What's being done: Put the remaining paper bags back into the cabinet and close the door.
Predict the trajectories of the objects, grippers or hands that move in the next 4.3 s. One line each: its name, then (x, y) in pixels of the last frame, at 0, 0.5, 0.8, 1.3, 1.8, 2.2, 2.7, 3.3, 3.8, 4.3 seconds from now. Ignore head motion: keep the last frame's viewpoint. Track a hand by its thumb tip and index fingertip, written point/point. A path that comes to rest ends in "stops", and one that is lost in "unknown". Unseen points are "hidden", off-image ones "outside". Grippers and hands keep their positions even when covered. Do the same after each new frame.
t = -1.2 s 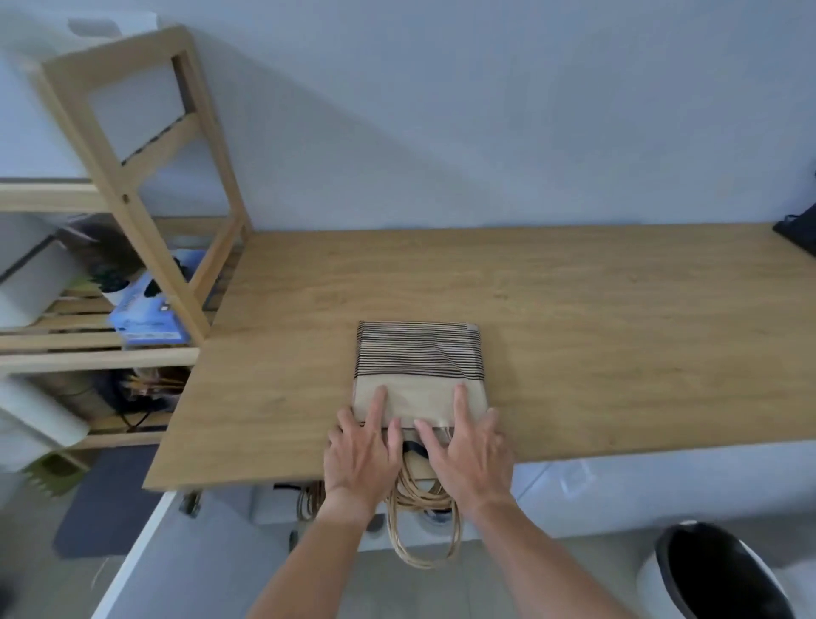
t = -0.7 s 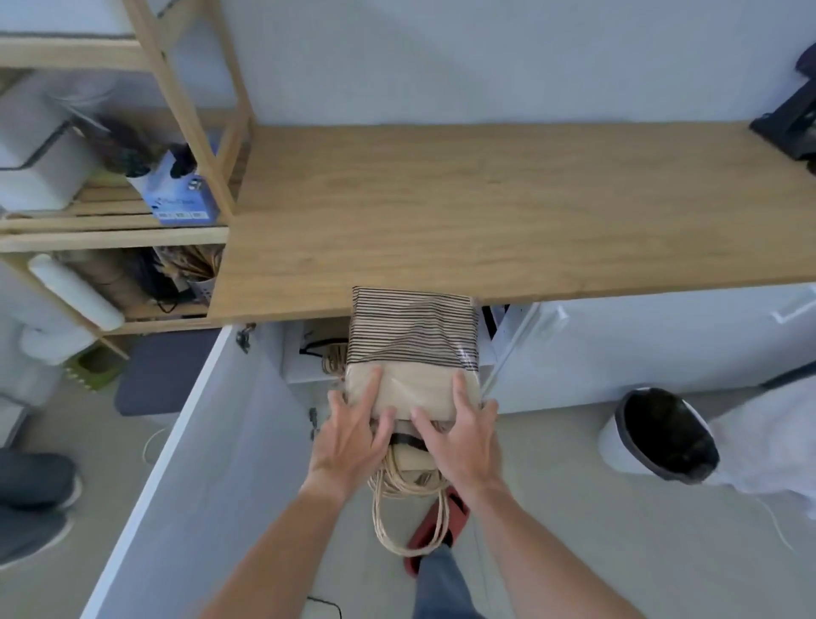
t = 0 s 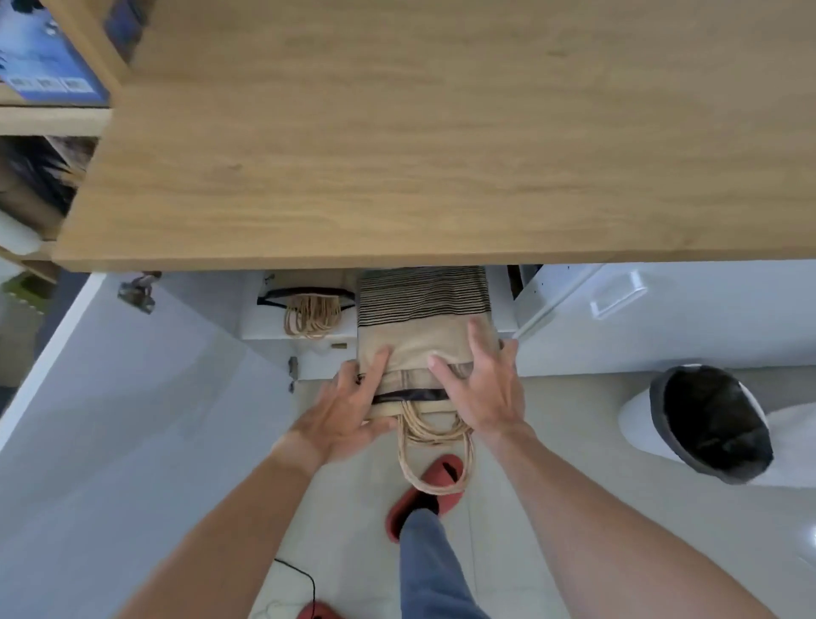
stack of striped paper bags: (423, 342) (422, 278) (421, 269) (421, 293) (421, 281) (421, 281) (421, 281) (421, 281) (421, 281) hidden
white cabinet door: (134, 447) (134, 447) (134, 447) (134, 447) (134, 447) (210, 435) (248, 418) (290, 386) (325, 368) (339, 346)
left hand: (400, 415)/(389, 342) (402, 315)/(395, 267) (401, 296)/(395, 253) (319, 365)/(309, 314) outside outside outside outside/(353, 587) (485, 500)/(472, 403) (468, 389)/(491, 299)
right hand: (429, 358)/(468, 319) (426, 286)/(451, 261) (426, 275)/(450, 249) (377, 339)/(402, 303) outside/(61, 446) outside outside outside (617, 515)/(634, 421) (610, 365)/(635, 276)

